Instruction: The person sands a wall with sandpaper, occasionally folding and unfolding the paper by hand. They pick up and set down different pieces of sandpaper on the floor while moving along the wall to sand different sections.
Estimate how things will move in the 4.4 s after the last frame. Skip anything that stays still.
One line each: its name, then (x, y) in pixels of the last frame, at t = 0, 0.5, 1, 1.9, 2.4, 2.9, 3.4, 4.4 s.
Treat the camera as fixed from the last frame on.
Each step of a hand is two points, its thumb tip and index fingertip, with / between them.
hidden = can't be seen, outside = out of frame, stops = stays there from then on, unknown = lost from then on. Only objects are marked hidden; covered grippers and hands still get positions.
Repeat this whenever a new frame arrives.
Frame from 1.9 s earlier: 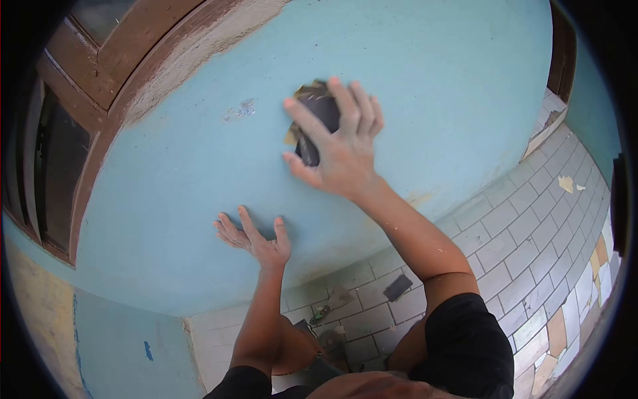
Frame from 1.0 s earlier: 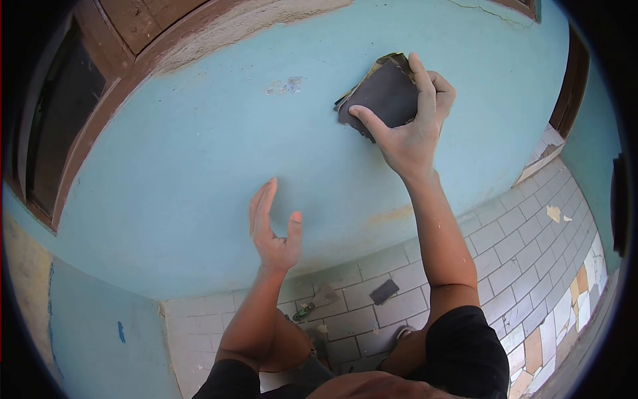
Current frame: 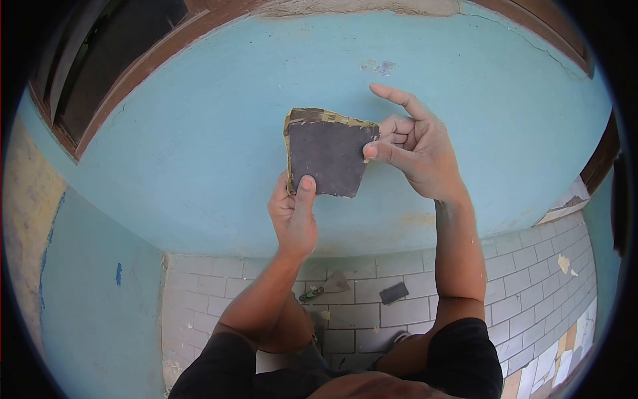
worn dark sandpaper with frayed edges: (327, 155) (338, 157) (336, 158) (461, 110) (408, 146) (392, 160) (426, 92) (459, 197)
left hand: (307, 178)/(305, 156) (320, 184)/(299, 151) (321, 187)/(298, 151) (313, 190)/(287, 155) (319, 172)/(302, 147) (315, 170)/(300, 148) (294, 165)/(270, 145) (291, 179)/(261, 152)
right hand: (368, 151)/(371, 94) (350, 127)/(354, 105) (358, 121)/(350, 114) (432, 105)/(475, 68) (382, 149)/(408, 116) (364, 160)/(369, 133) (404, 104)/(434, 84) (466, 190)/(477, 196)

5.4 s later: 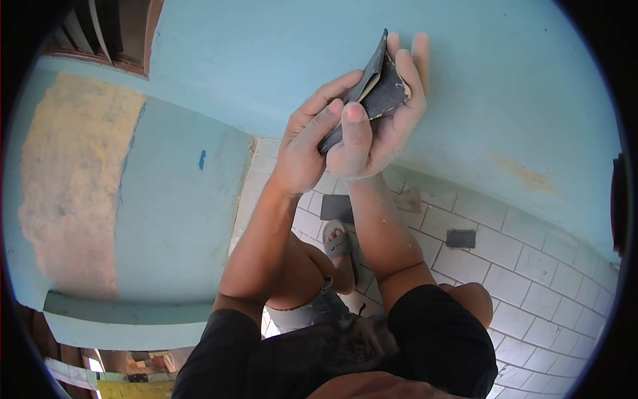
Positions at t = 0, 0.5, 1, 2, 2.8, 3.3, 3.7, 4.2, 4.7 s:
worn dark sandpaper with frayed edges: (384, 95) (273, 116) (242, 126) (200, 112) (181, 79) (179, 72) (169, 85) (168, 62) (157, 33)
folded dark sandpaper with yellow strip: (363, 86) (217, 103) (228, 107) (193, 90) (328, 201) stops
left hand: (340, 102)/(359, 76) (254, 113)/(225, 85) (231, 120)/(238, 102) (194, 125)/(199, 117) (171, 98)/(168, 90) (174, 82)/(172, 72) (182, 85)/(185, 72) (173, 88)/(173, 81) (173, 86)/(174, 81)
right hand: (358, 103)/(411, 53) (254, 100)/(298, 49) (238, 112)/(258, 82) (184, 88)/(182, 68) (327, 199)/(323, 200) (226, 127)/(235, 116) (155, 98)/(170, 71) (156, 61)/(168, 42) (167, 36)/(153, 20)

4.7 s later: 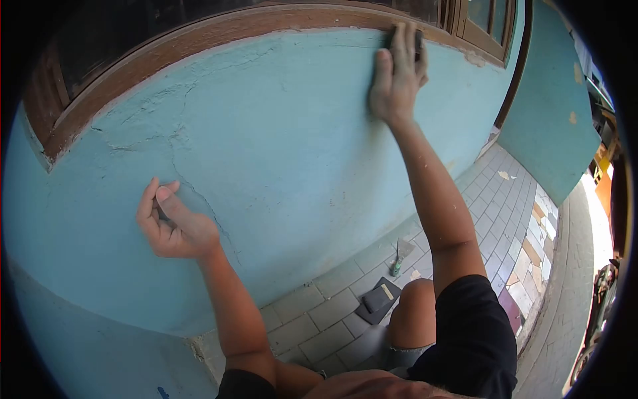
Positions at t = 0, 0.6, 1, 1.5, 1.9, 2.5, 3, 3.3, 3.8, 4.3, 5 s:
worn dark sandpaper with frayed edges: (407, 48) (370, 60) (370, 101) (376, 95) (362, 40) (345, 66) (339, 53) (345, 57) (363, 46) (355, 54) (362, 125)
left hand: (157, 191)/(155, 181) (190, 184)/(182, 173) (324, 195)/(309, 167) (415, 119)/(389, 63) (373, 62)/(392, 21) (352, 91)/(375, 54) (352, 83)/(377, 48) (351, 91)/(379, 58) (370, 79)/(393, 48) (359, 87)/(386, 56) (359, 113)/(352, 99)
right hand: (384, 54)/(402, 31) (325, 77)/(365, 44) (367, 104)/(384, 74) (380, 129)/(407, 85) (421, 123)/(423, 87) (416, 116)/(415, 107) (437, 112)/(431, 105) (420, 111)/(413, 103) (419, 109)/(411, 103) (432, 109)/(422, 103) (395, 128)/(377, 105)

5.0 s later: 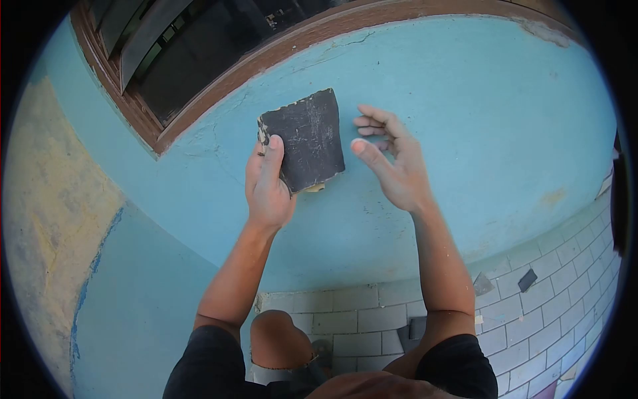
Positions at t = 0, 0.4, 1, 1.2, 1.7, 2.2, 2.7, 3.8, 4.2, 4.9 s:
worn dark sandpaper with frayed edges: (303, 142) (300, 175) (294, 211) (353, 156) (315, 169) (319, 171) (328, 185) (314, 232) (362, 210) (363, 208)
left hand: (279, 136)/(301, 119) (279, 174)/(267, 147) (279, 220)/(265, 183) (268, 235)/(251, 200) (266, 227)/(242, 204) (265, 217)/(238, 197) (259, 212)/(234, 195) (289, 222)/(258, 206) (289, 218)/(257, 201) (281, 210)/(245, 202)
right hand: (358, 139)/(366, 112) (323, 153)/(304, 156) (285, 229)/(272, 200) (340, 160)/(348, 116) (308, 173)/(315, 138) (301, 186)/(311, 156) (316, 195)/(332, 171) (305, 229)/(331, 213) (334, 216)/(363, 202) (332, 211)/(369, 195)

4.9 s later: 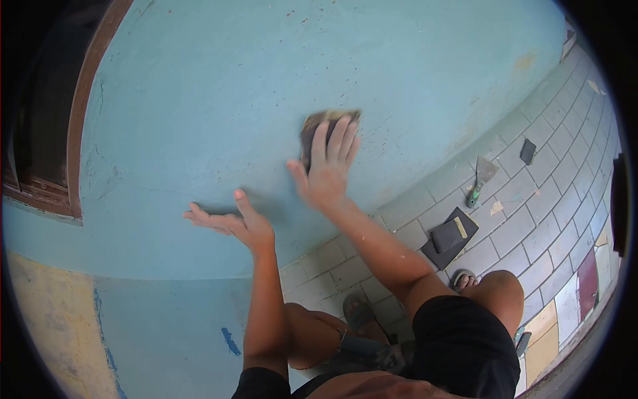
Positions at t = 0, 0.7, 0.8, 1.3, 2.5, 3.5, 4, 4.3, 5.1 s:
worn dark sandpaper with frayed edges: (328, 138) (449, 63) (401, 107) (392, 113) (317, 182) (319, 173) (337, 177) (458, 83) (348, 185)
left hand: (231, 191)/(188, 205) (248, 201)/(199, 203) (253, 196)/(204, 200) (261, 192)/(211, 198) (254, 196)/(209, 193) (257, 192)/(207, 192) (264, 190)/(211, 192) unknown
right hand: (291, 159)/(328, 118) (419, 65)/(454, 67) (358, 117)/(406, 102) (346, 125)/(398, 108) (285, 202)/(327, 162) (292, 187)/(321, 147) (313, 182)/(352, 151) (421, 84)/(456, 87) (323, 188)/(366, 167)

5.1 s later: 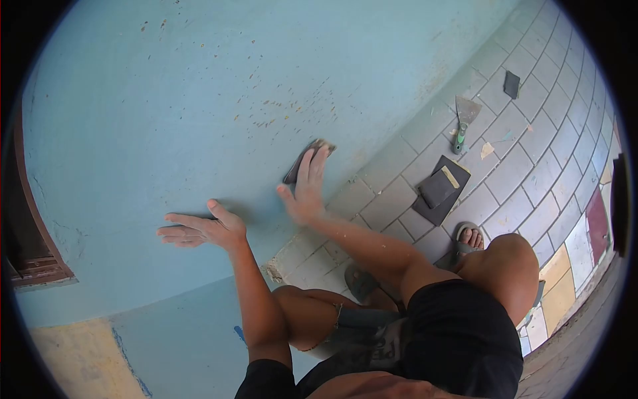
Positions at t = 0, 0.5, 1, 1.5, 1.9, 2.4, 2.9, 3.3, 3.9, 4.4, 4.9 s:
worn dark sandpaper with frayed edges: (308, 162) (329, 143) (361, 129) (406, 102) (416, 88) (426, 79) (427, 76) (428, 75) (425, 88) (395, 120) (345, 161)
left hand: (209, 202)/(163, 219) (220, 192)/(173, 200) (215, 198)/(173, 206) (216, 198)/(176, 207) (218, 197)/(177, 205) (215, 199)/(177, 205) (218, 197)/(177, 205) (220, 198)/(179, 204) stops
right hand: (282, 171)/(324, 137) (309, 145)/(348, 126) (355, 114)/(379, 121) (409, 84)/(417, 101) (411, 74)/(422, 89) (420, 64)/(426, 83) (416, 70)/(430, 79) (415, 73)/(426, 81) (413, 84)/(423, 92) (381, 120)/(397, 123) (337, 151)/(358, 154)

